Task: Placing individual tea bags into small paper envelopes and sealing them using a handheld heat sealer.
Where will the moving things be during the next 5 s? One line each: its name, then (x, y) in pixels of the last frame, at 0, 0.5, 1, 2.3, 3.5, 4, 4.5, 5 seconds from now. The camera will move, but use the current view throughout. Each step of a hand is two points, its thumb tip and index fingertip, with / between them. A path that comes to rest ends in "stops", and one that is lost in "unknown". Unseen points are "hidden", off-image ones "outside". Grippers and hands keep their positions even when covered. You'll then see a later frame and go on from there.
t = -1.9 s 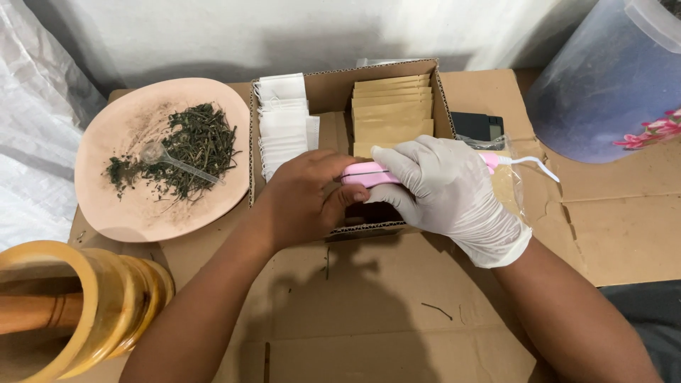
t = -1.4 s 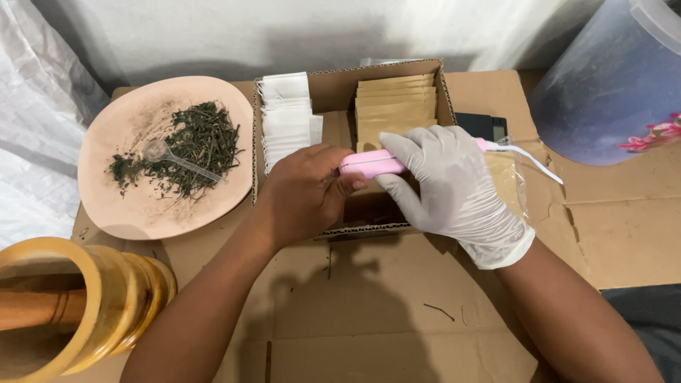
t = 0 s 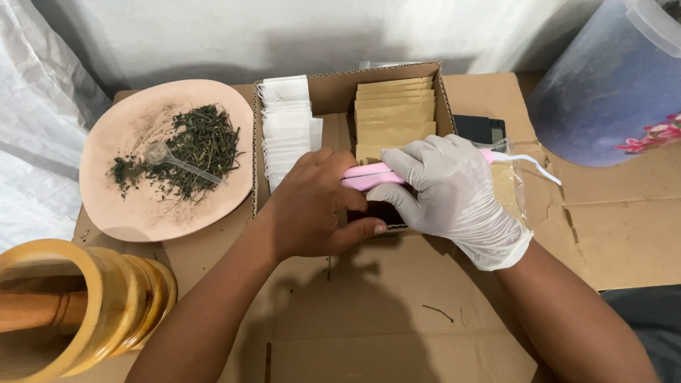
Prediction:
left hand: (380, 226)/(366, 211) (374, 216)/(355, 215) (374, 218)/(355, 217) (371, 218)/(351, 218) stops

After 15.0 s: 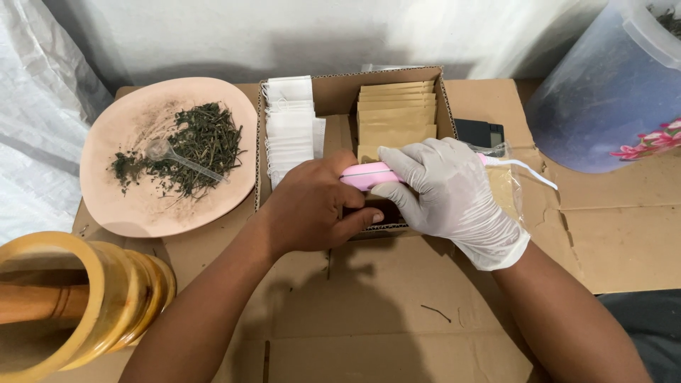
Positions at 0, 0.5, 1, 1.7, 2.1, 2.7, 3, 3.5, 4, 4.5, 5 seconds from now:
pink handheld heat sealer: (405, 170) (406, 168) (405, 168) (405, 169) (405, 169) (405, 169) (405, 170) (406, 168) (406, 165) (409, 162) (451, 140)
left hand: (374, 216)/(355, 214) (374, 211)/(354, 213) (376, 211)/(354, 213) (374, 211)/(353, 215) (375, 211)/(352, 214) (374, 213)/(352, 214) (375, 212)/(354, 214) (372, 211)/(351, 213) (375, 209)/(358, 208) (356, 191)/(350, 142) (359, 191)/(359, 171)
right hand: (380, 181)/(384, 152) (377, 184)/(374, 144) (377, 185)/(375, 145) (377, 185)/(375, 144) (379, 186)/(375, 145) (377, 186)/(375, 145) (377, 185)/(375, 144) (377, 185)/(375, 144) (379, 182)/(380, 141) (381, 181)/(387, 131) (431, 168)/(443, 107)

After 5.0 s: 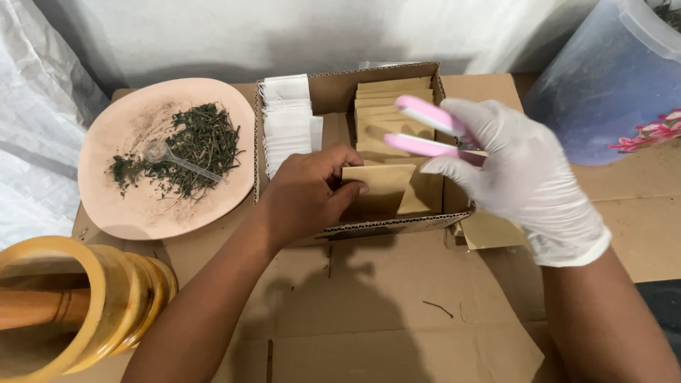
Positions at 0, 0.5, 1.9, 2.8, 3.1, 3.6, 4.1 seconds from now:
pink handheld heat sealer: (449, 136) (482, 206) (436, 272) stops
small brown paper envelope: (379, 189) (380, 191) (388, 187) (392, 191) (390, 166) (393, 180) (392, 188)
left hand: (358, 189)/(357, 169) (355, 178)/(354, 180) (369, 187)/(360, 191) (362, 189)/(363, 184) (354, 175)/(348, 171) (355, 188)/(374, 148) (354, 193)/(370, 166)
right hand: (430, 165)/(441, 104) (463, 229)/(450, 206) (392, 185)/(393, 183) (391, 197)/(390, 158) (407, 185)/(400, 140) (420, 181)/(397, 162) (411, 181)/(394, 163)

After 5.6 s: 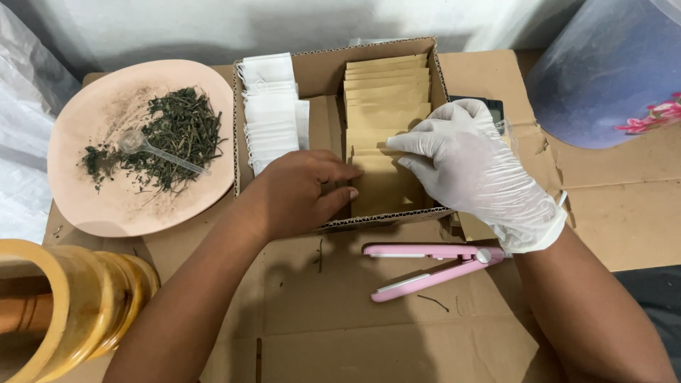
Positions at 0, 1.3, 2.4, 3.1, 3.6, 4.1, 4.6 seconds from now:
small brown paper envelope: (387, 182) (387, 178) (387, 176) (385, 182) (385, 182) (384, 179) (384, 168)
left hand: (347, 192)/(356, 174) (347, 176)/(350, 161) (379, 219)/(361, 156) (369, 233)/(365, 170) (372, 238)/(360, 152) (363, 237)/(365, 160) (359, 249)/(350, 231)
right hand: (404, 162)/(394, 148) (410, 164)/(397, 156) (408, 189)/(384, 141) (413, 195)/(389, 146) (414, 193)/(379, 150) (419, 203)/(384, 125) (413, 167)/(391, 111)

